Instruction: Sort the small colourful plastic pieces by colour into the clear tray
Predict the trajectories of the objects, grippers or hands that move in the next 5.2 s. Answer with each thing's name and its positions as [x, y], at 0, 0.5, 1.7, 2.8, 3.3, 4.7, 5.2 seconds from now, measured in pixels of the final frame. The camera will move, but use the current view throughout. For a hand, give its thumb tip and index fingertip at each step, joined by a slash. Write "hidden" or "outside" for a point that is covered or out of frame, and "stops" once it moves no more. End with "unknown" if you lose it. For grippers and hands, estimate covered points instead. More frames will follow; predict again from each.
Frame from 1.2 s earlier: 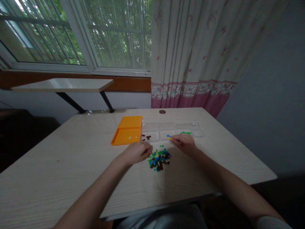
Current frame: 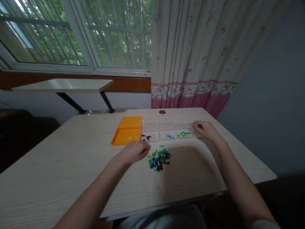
small white plastic piece: hidden hidden [158, 144] [126, 132] hidden [127, 133] [127, 133]
left hand: [147, 150]/[147, 153] [150, 150]/[149, 153] [155, 146]/[155, 146] [128, 133]/[125, 134] [140, 137]/[141, 137] [154, 147]/[160, 145] [155, 149]/[158, 148]
right hand: [193, 126]/[192, 126] [167, 149]/[166, 150] [164, 147]/[164, 146] [175, 152]/[171, 153] [175, 149]/[172, 149] [167, 141]/[166, 139] [172, 136]/[170, 135]

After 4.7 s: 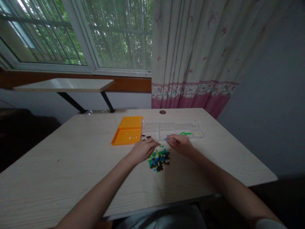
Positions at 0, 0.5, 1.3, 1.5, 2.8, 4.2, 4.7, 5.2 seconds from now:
small blue plastic piece: [166, 139] [170, 135] [171, 135] hidden hidden hidden hidden hidden
small green plastic piece: hidden [163, 146] [163, 146] [163, 146] [173, 135] hidden hidden hidden
small green plastic piece: hidden hidden hidden hidden hidden [159, 146] [164, 143] [169, 139]
left hand: [154, 147]/[160, 145] [155, 149]/[158, 148] [156, 149]/[158, 150] [157, 146]/[158, 147] [151, 150]/[154, 150] [157, 148]/[157, 148] [152, 150]/[153, 152] [151, 154]/[154, 155]
right hand: [167, 141]/[166, 139] [172, 136]/[171, 136] [176, 132]/[175, 130] [170, 139]/[169, 138] [174, 136]/[172, 135] [161, 149]/[160, 146] [164, 145]/[163, 143] [169, 142]/[169, 140]

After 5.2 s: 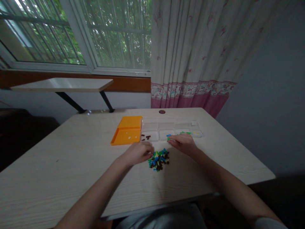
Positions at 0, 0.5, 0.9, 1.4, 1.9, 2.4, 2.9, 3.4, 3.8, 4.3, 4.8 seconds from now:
small green plastic piece: [169, 139] [184, 127] hidden hidden hidden hidden hidden hidden hidden hidden hidden
small green plastic piece: hidden hidden hidden [158, 144] [161, 143] [170, 135] [181, 132] hidden hidden hidden hidden
small yellow plastic piece: hidden hidden hidden hidden hidden hidden hidden [159, 145] [161, 144] [160, 145] [171, 138]
left hand: [151, 154]/[153, 155] [153, 151]/[152, 153] [153, 149]/[153, 152] [158, 141]/[156, 146] [158, 142]/[156, 147] [152, 150]/[151, 151] [152, 150]/[151, 152] [158, 145]/[158, 147] [160, 145]/[159, 145] [161, 148]/[159, 147] [150, 150]/[147, 154]
right hand: [169, 141]/[168, 140] [185, 129]/[184, 127] [184, 131]/[182, 130] [159, 147]/[158, 141] [162, 144]/[160, 142] [172, 137]/[170, 135] [185, 133]/[182, 132] [165, 144]/[164, 143] [161, 147]/[161, 146] [161, 148]/[160, 147] [173, 139]/[170, 139]

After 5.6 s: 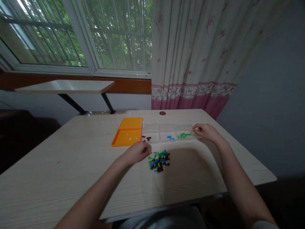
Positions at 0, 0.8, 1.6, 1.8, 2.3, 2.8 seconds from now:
small green plastic piece: hidden hidden [158, 149] [160, 147] [167, 142] [182, 131]
left hand: [149, 152]/[149, 154] [150, 152]/[150, 154] [160, 149]/[157, 152] [154, 152]/[152, 153] [147, 154]/[149, 158] [147, 152]/[149, 155]
right hand: [194, 130]/[193, 131] [180, 137]/[179, 137] [160, 151]/[159, 150] [162, 148]/[160, 148] [169, 143]/[166, 143] [184, 132]/[182, 132]

